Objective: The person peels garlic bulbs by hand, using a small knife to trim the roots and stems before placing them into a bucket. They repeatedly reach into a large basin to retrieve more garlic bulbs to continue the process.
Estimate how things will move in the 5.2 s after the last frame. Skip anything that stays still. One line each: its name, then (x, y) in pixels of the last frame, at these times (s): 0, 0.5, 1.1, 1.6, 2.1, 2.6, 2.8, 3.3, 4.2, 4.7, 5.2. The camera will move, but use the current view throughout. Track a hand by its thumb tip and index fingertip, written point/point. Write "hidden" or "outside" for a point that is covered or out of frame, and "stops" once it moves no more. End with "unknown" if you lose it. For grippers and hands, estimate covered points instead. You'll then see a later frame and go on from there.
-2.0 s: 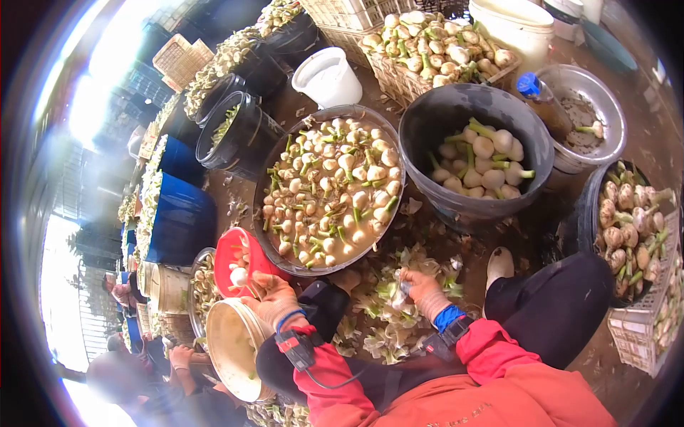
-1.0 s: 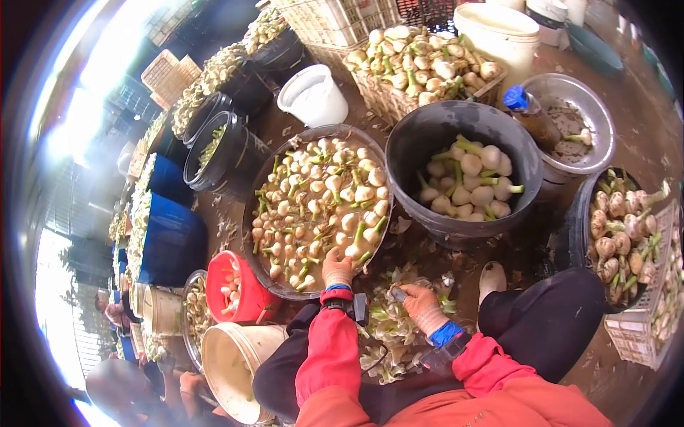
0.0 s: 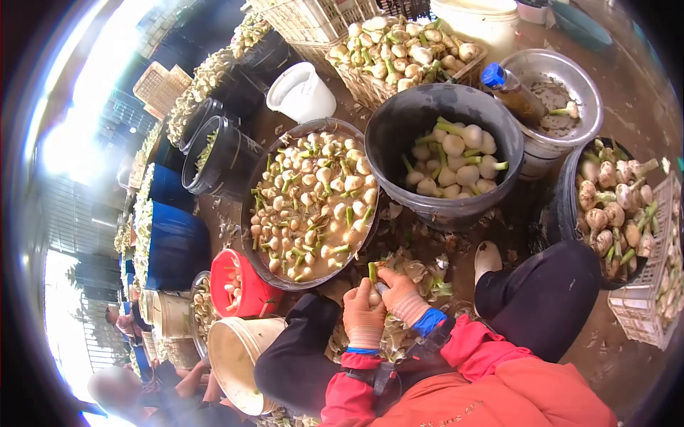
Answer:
small knife: (382, 288) (372, 296) (376, 301) (378, 295) (381, 290) (383, 289) (382, 321) (385, 310) (373, 277) (383, 287) (372, 302)
garlic bulb with long green stem: (373, 294) (354, 300) (360, 306) (367, 304) (361, 298) (353, 314) (323, 305) (207, 284) hidden hidden hidden
small garlic bulb: hidden hidden hidden hidden hidden hidden hidden hidden (358, 275) (365, 289) (354, 299)
left hand: (384, 301)/(365, 281) (345, 304)/(348, 293) (364, 312)/(348, 294) (348, 303)/(373, 298) (345, 294)/(365, 292) (338, 309)/(344, 301) (308, 308)/(318, 300) (211, 292)/(218, 277) (367, 284)/(354, 266) (366, 294)/(359, 278) (338, 292)/(346, 280)
right hand: (379, 286)/(374, 276) (369, 297)/(362, 281) (375, 301)/(364, 288) (374, 297)/(367, 288) (377, 289)/(370, 280) (375, 293)/(371, 281) (389, 324)/(373, 316) (392, 309)/(382, 299) (378, 279)/(369, 256) (378, 285)/(369, 270) (366, 304)/(363, 295)

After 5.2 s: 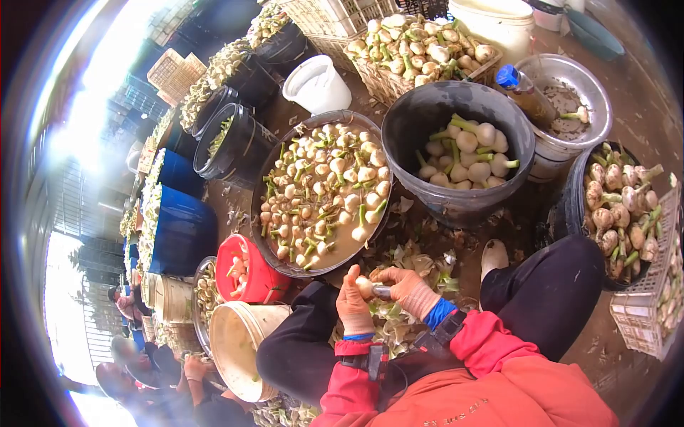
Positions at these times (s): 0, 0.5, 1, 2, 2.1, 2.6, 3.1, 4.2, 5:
small knife: (381, 290) (381, 293) (381, 290) (382, 283) (380, 281) (382, 283) (386, 307) (389, 265) (385, 278)
small garlic bulb: (363, 286) (367, 287) (370, 277) (368, 287) (363, 288) (374, 290) (229, 269) hidden hidden
garlic bulb with green stem: hidden hidden hidden hidden hidden hidden hidden (379, 277) (366, 289)
left hand: (348, 278)/(356, 267) (354, 278)/(359, 266) (386, 282)/(363, 264) (375, 293)/(364, 281) (351, 291)/(355, 283) (367, 289)/(366, 285) (233, 280)/(239, 264) (391, 283)/(373, 261) (356, 294)/(360, 277)
right hand: (374, 291)/(372, 282) (377, 292)/(374, 284) (376, 293)/(374, 282) (375, 283)/(373, 261) (377, 278)/(371, 262) (377, 284)/(371, 267) (397, 304)/(382, 299) (380, 269)/(373, 259) (384, 282)/(373, 264)

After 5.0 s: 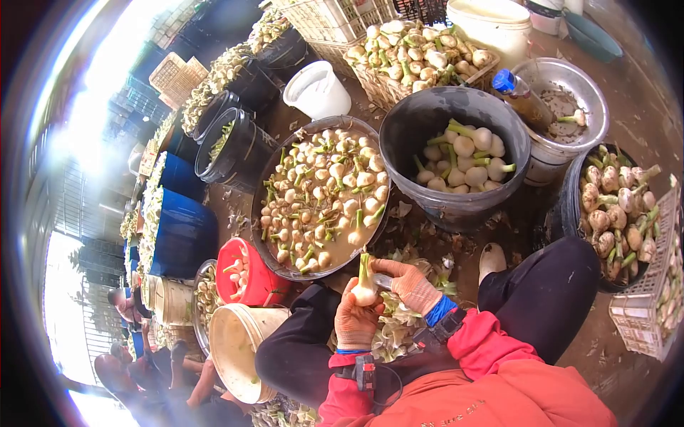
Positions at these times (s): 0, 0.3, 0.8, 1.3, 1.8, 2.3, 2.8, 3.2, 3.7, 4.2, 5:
small knife: (382, 281) (383, 286) (377, 283) (378, 289) (371, 298) (408, 280) (412, 257) (414, 239) (378, 281) (391, 285) (388, 300)
garlic bulb with green stem: (364, 292) (371, 292) (372, 296) (362, 305) (390, 269) (435, 235) (422, 250) (409, 234) (348, 275) (372, 297) (359, 252)
left hand: (353, 296)/(357, 280) (384, 299)/(355, 277) (383, 298)/(369, 280) (344, 284)/(365, 285) (349, 282)/(364, 275) (346, 275)/(353, 273) (371, 275)/(373, 272) (375, 280)/(373, 271) (351, 285)/(345, 276) (385, 302)/(379, 294) (350, 270)/(345, 256)
right hand: (381, 284)/(370, 267) (379, 284)/(376, 272) (372, 283)/(372, 280) (372, 288)/(364, 271) (367, 296)/(359, 280) (413, 283)/(407, 273) (430, 253)/(422, 245) (409, 239)/(410, 227) (377, 285)/(371, 261) (395, 282)/(383, 270) (388, 303)/(383, 294)

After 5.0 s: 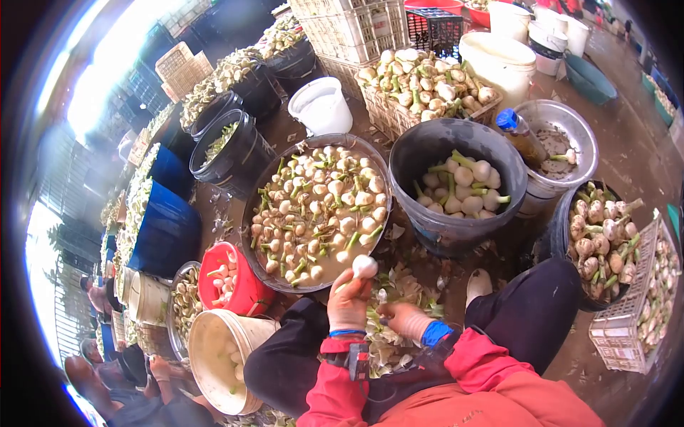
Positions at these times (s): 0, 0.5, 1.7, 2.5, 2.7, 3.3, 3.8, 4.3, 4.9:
small knife: (383, 317) (381, 311) (437, 255) (409, 273) (397, 279) (388, 292) (379, 304) (387, 297) (384, 303)
garlic bulb with green stem: hidden hidden hidden (393, 273) (389, 283) (378, 303) (370, 309) (367, 302) (362, 323)
left hand: (353, 284)/(348, 270) (369, 242)/(363, 235) (372, 289)/(373, 290) (387, 274)/(386, 276) (383, 284)/(384, 277) (389, 316)/(367, 293) (357, 307)/(367, 299) (357, 302)/(362, 297) (340, 314)/(367, 308)
right hand: (383, 319)/(378, 311) (386, 311)/(377, 302) (434, 257)/(433, 247) (410, 276)/(409, 262) (399, 281)/(393, 267) (379, 306)/(374, 290) (378, 306)/(372, 289) (380, 301)/(376, 286) (392, 303)/(388, 288)

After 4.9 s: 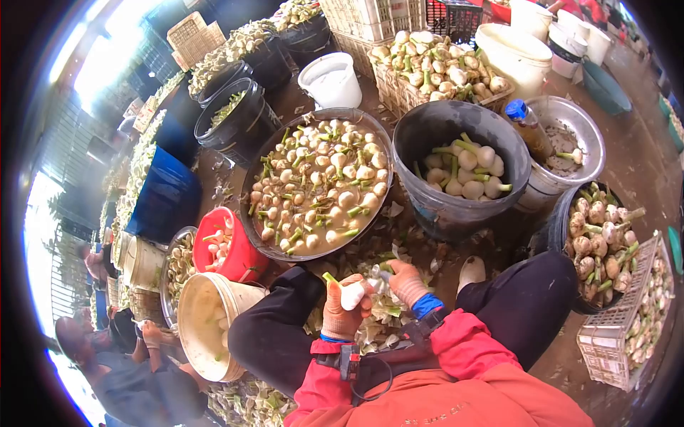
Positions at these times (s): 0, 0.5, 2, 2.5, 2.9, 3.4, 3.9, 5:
small knife: (375, 277) (372, 283) (259, 282) (343, 233) (336, 240) (353, 274) (368, 285) (375, 273)
garlic bulb with green stem: (351, 295) (362, 291) (203, 294) hidden hidden hidden hidden hidden
large garlic bulb with green stem: (332, 236) (332, 236) (332, 236) (332, 236) (329, 240) (338, 280) (346, 289) (348, 295)
left hand: (328, 283)/(357, 280) (368, 292)/(357, 279) (359, 282)/(366, 281) (367, 282)/(353, 277) (363, 272)/(353, 267) (338, 289)/(326, 271) (330, 293)/(338, 280) (327, 286)/(336, 283)
right hand: (383, 279)/(381, 263) (371, 281)/(363, 265) (245, 277)/(252, 238) (343, 229)/(337, 221) (334, 236)/(332, 230) (348, 274)/(345, 250) (364, 283)/(354, 269) (371, 274)/(368, 263)

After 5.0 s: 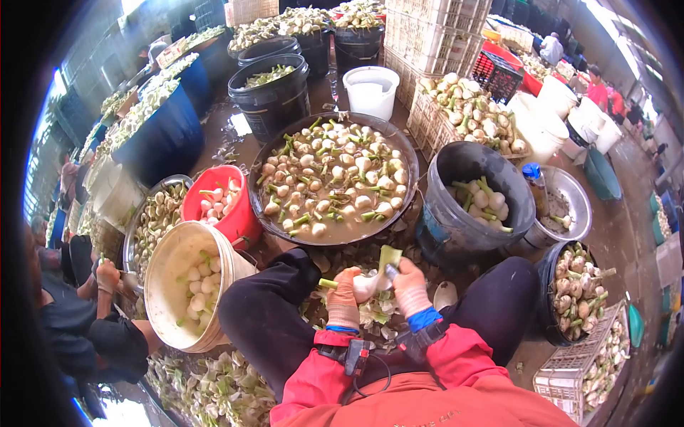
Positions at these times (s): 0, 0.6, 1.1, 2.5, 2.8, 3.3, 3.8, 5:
small knife: (391, 271) (435, 261) (380, 298) (389, 272) (399, 275) (393, 272) (374, 290) (394, 260)
large garlic bulb with green stem: (361, 286) (337, 283) (183, 263) hidden hidden hidden hidden hidden
garlic bulb with thick green stem: (385, 209) (385, 209) (385, 209) (373, 277) (372, 276) (365, 271) (363, 276) (363, 265)
left hand: (348, 271)/(355, 271) (309, 273)/(334, 271) (244, 269)/(278, 227) (388, 285)/(365, 258) (379, 276)/(373, 260) (375, 279)/(350, 251) (359, 268)/(348, 263) (375, 262)/(361, 246)
right hand: (388, 271)/(386, 261) (435, 261)/(438, 254) (385, 295)/(385, 289) (385, 272)/(385, 251) (398, 277)/(391, 256) (388, 271)/(385, 260) (375, 285)/(369, 276) (394, 262)/(396, 236)

